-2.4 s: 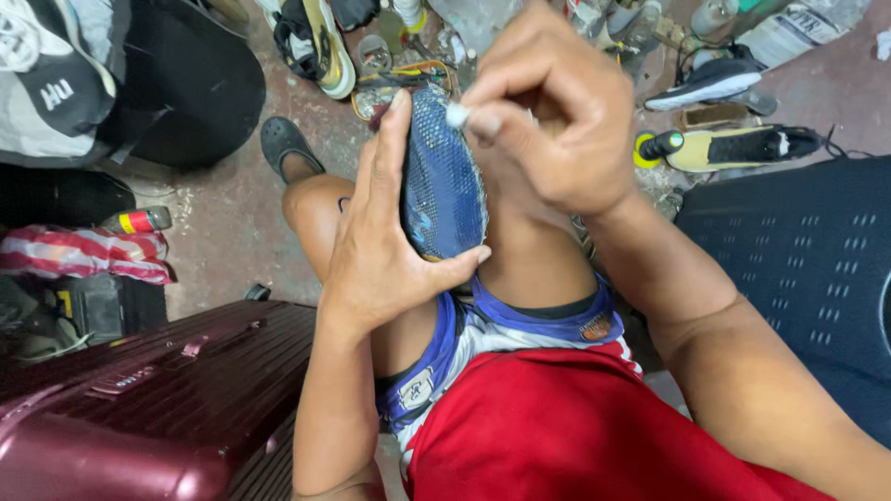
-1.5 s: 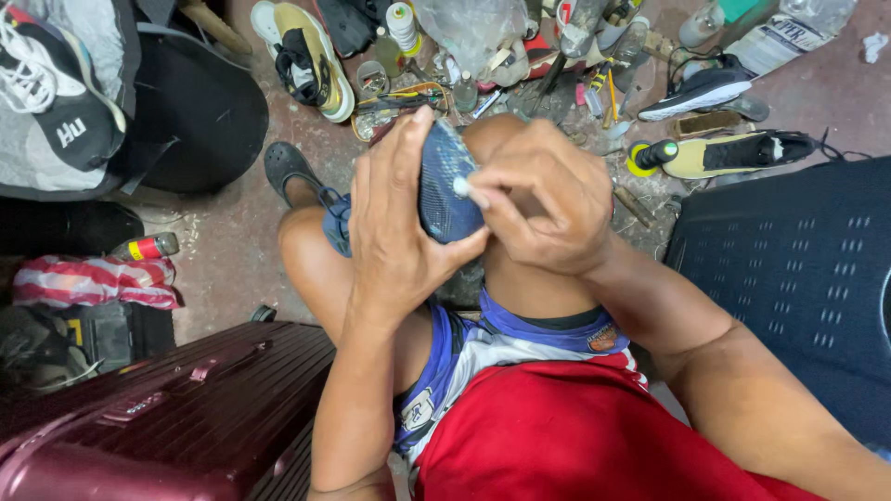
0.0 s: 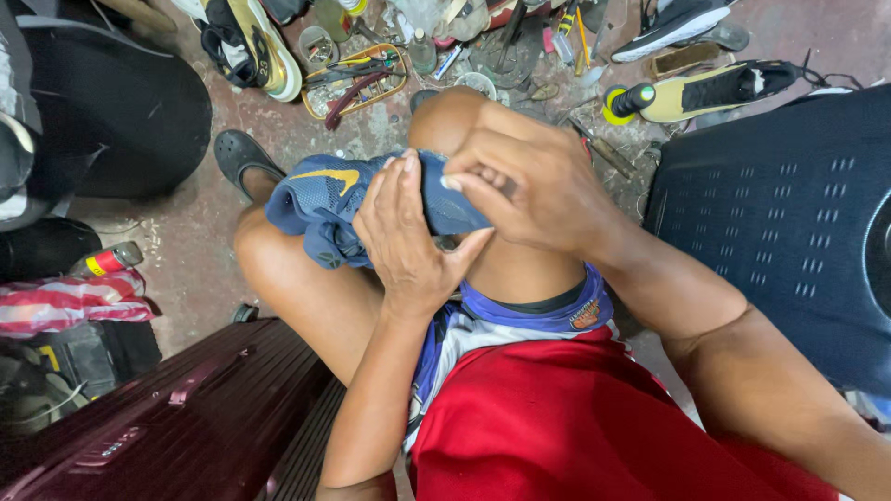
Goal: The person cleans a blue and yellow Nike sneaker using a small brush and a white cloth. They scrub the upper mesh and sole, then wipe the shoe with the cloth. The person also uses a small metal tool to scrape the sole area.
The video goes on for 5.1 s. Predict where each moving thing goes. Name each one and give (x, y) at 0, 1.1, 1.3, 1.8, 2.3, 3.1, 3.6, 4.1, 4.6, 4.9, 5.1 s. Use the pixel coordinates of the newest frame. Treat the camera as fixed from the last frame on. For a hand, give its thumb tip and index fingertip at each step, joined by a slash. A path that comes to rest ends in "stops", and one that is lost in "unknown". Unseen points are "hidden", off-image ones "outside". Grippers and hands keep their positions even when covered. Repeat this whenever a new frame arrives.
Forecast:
blue and yellow Nike sneaker: (365, 202) (382, 212) (383, 213) (370, 220) (387, 229) (385, 229) (384, 224) (382, 211) (378, 208) (355, 240) (399, 305)
small white cloth wad: (450, 182) (406, 194) (422, 164) (446, 308) (374, 220) (348, 174) (411, 263) (406, 250) (421, 253) (402, 219) (354, 261)
left hand: (491, 221)/(409, 165) (509, 253)/(447, 232) (504, 254)/(430, 225) (386, 249)/(325, 195) (430, 256)/(334, 209) (459, 261)/(369, 227) (445, 245)/(341, 189) (471, 238)/(360, 168) (450, 228)/(340, 152) (396, 293)/(339, 183) (344, 330)/(381, 212)
right hand: (455, 182)/(461, 173) (417, 186)/(414, 180) (422, 163)/(425, 159) (458, 298)/(459, 296) (379, 209)/(382, 205) (359, 164)/(360, 160) (424, 252)/(425, 246) (434, 245)/(422, 239) (440, 241)/(431, 239) (417, 210)/(414, 202) (386, 248)/(385, 237)

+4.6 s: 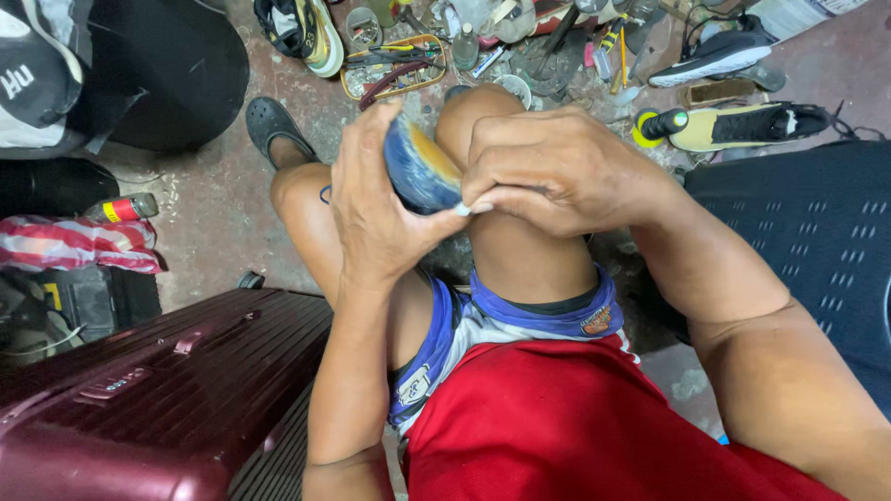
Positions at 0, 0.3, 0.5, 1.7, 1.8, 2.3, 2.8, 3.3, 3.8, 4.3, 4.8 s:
blue and yellow Nike sneaker: (420, 167) (398, 192) (431, 263) (425, 249) (421, 247) (422, 256) (419, 263) (422, 258) (400, 267) (342, 322) (349, 317)
small white cloth wad: (462, 210) (455, 165) (408, 196) (451, 269) (450, 259) (426, 255) (409, 241) (432, 232) (403, 258) (359, 346) (365, 335)
left hand: (487, 198)/(393, 105) (434, 244)/(387, 138) (382, 272)/(421, 175) (364, 189)/(421, 165) (360, 187)/(414, 161) (371, 191)/(404, 170) (361, 203)/(407, 177) (367, 214)/(391, 179) (328, 233)/(332, 195) (322, 355)/(293, 346) (320, 350)/(261, 322)
right hand: (482, 201)/(475, 196) (471, 157)/(468, 151) (439, 187)/(441, 175) (460, 261)/(457, 249) (462, 254)/(458, 246) (443, 261)/(437, 251) (426, 241)/(421, 236) (439, 241)/(431, 224) (403, 257)/(399, 249) (372, 345)/(364, 331) (376, 332)/(369, 320)

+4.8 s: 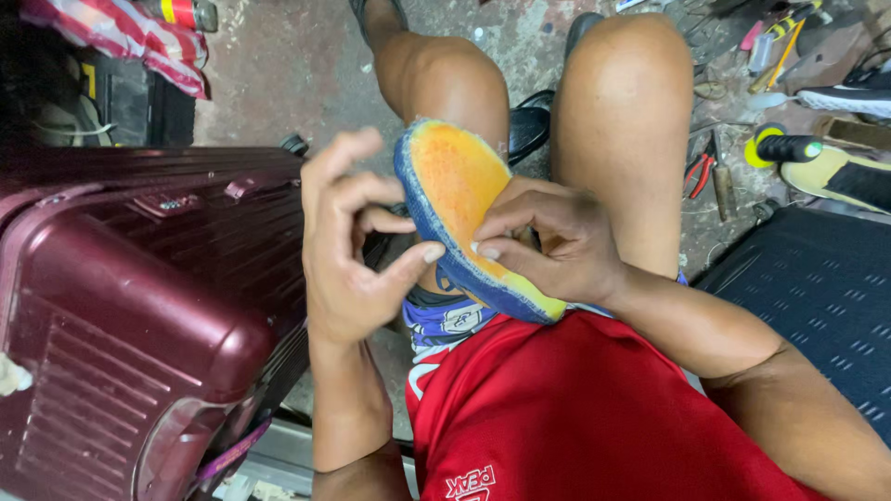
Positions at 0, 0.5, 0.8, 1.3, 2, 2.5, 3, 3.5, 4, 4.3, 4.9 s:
blue and yellow Nike sneaker: (466, 223) (551, 200) (624, 185) (570, 166) (473, 164) (492, 165) (567, 126) (619, 99) (644, 191) stops
small white cloth wad: (475, 248) (609, 158) (634, 42) (579, 33) (451, 5) (472, 17) outside outside (664, 103) (667, 119) (689, 115)
dark metal scissors: hidden hidden hidden (714, 179) (714, 179) (714, 179) (685, 184) (708, 180) (814, 197) (747, 175) (841, 130)
left hand: (440, 242)/(392, 185) (527, 129)/(541, 79) (591, 86)/(606, 71) (521, 27)/(539, 49) outside/(460, 31) outside/(487, 36) outside/(555, 11) outside (674, 105)/(693, 95) (727, 121)/(704, 130) (756, 87)/(761, 92)
right hand: (485, 250)/(488, 235) (620, 164)/(628, 137) (648, 43)/(662, 23) (659, 53)/(679, 5) (681, 212)/(676, 209) (707, 187)/(722, 185) (674, 176)/(699, 181) (697, 186)/(693, 195) (824, 148)/(761, 196) (753, 138)/(675, 202) (863, 240)/(789, 122)

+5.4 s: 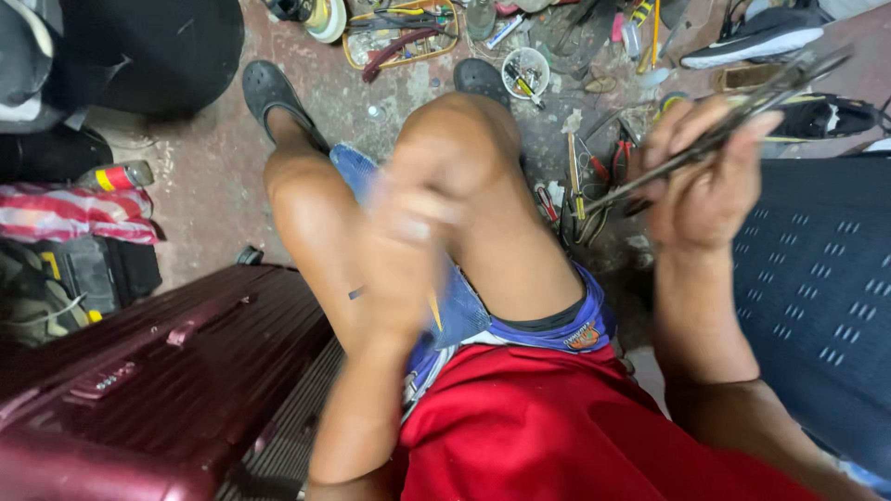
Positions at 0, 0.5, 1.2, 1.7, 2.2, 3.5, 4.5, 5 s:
blue and yellow Nike sneaker: (443, 292) (416, 269) (407, 302) (405, 301) (404, 298) (421, 298) stops
dark metal scissors: (717, 132) (789, 103) (532, 213) (463, 235) (469, 234) (472, 214) (460, 222) (479, 222)
left hand: (440, 196)/(445, 170) (335, 121)/(369, 159) (320, 217)/(396, 234) (317, 198)/(395, 223) (319, 188)/(392, 219) (345, 202)/(404, 223) (358, 198)/(407, 221) (363, 215)/(405, 230)
right hand: (766, 128)/(683, 165) (785, 100)/(772, 95) (456, 272)/(486, 229) (424, 265)/(477, 228) (429, 270)/(478, 232) (442, 264)/(485, 213) (442, 280)/(471, 217) (453, 275)/(493, 225)

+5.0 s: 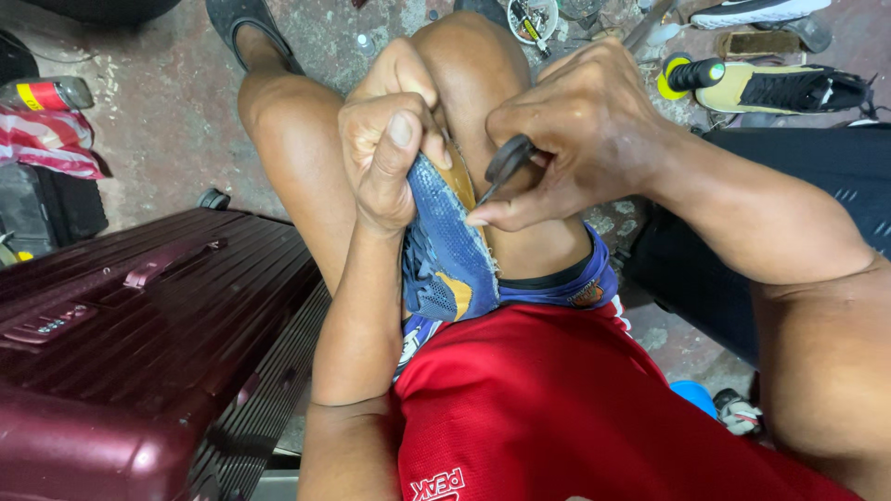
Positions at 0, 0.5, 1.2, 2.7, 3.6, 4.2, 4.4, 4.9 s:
blue and yellow Nike sneaker: (450, 239) (446, 236) (452, 236) (451, 240) (444, 237) (458, 191) (463, 174) (463, 174)
small white cloth wad: hidden hidden hidden hidden hidden (347, 83) (319, 104) (243, 161)
dark metal scissors: (512, 159) (526, 178) (506, 170) (507, 183) (528, 189) (633, 99) (622, 119) (629, 111)
left hand: (403, 122)/(433, 158) (395, 119)/(436, 156) (415, 118)/(436, 153) (419, 119)/(435, 154) (399, 119)/(430, 149) (290, 47)/(349, 59) (278, 76)/(288, 79) (248, 151)/(137, 86)
right hand: (482, 212)/(534, 160) (500, 244)/(551, 182) (484, 229)/(545, 163) (485, 235)/(537, 168) (514, 249)/(535, 190) (610, 105)/(623, 118) (642, 96)/(631, 98) (607, 93)/(601, 90)

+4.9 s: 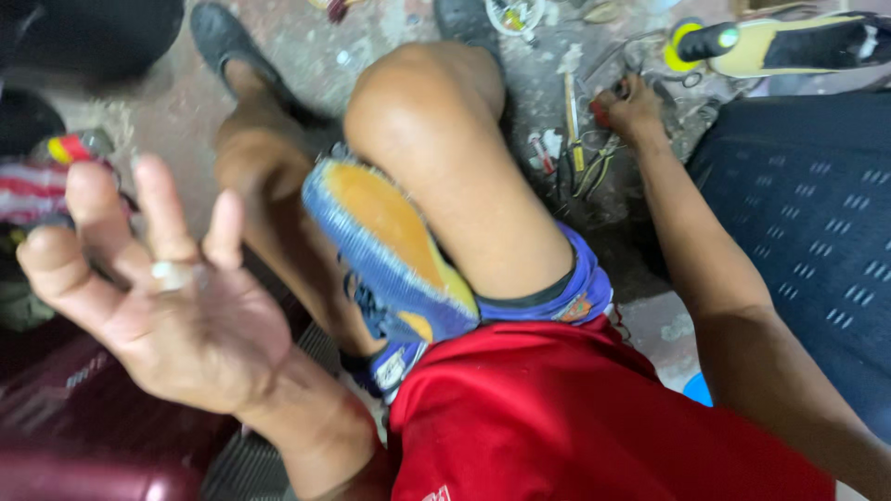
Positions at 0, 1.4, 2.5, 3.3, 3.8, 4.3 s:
blue and yellow Nike sneaker: (390, 257) (384, 290) (379, 302) (263, 303) (372, 328) (327, 295)
small white cloth wad: (173, 274) (378, 285) (424, 339) (578, 229) (383, 331) (439, 323)
dark metal scissors: (626, 89) (609, 151) (609, 151) hidden hidden hidden
left hand: (172, 267)/(49, 231) (272, 168)/(348, 176) (251, 186)/(328, 196) (35, 291)/(124, 258) (234, 196)/(288, 245) (156, 211)/(242, 238)
right hand: (600, 72)/(594, 68) (397, 285)/(376, 285) (430, 332)/(421, 337) (576, 224)/(589, 230) (406, 327)/(390, 327) (462, 318)/(445, 324)

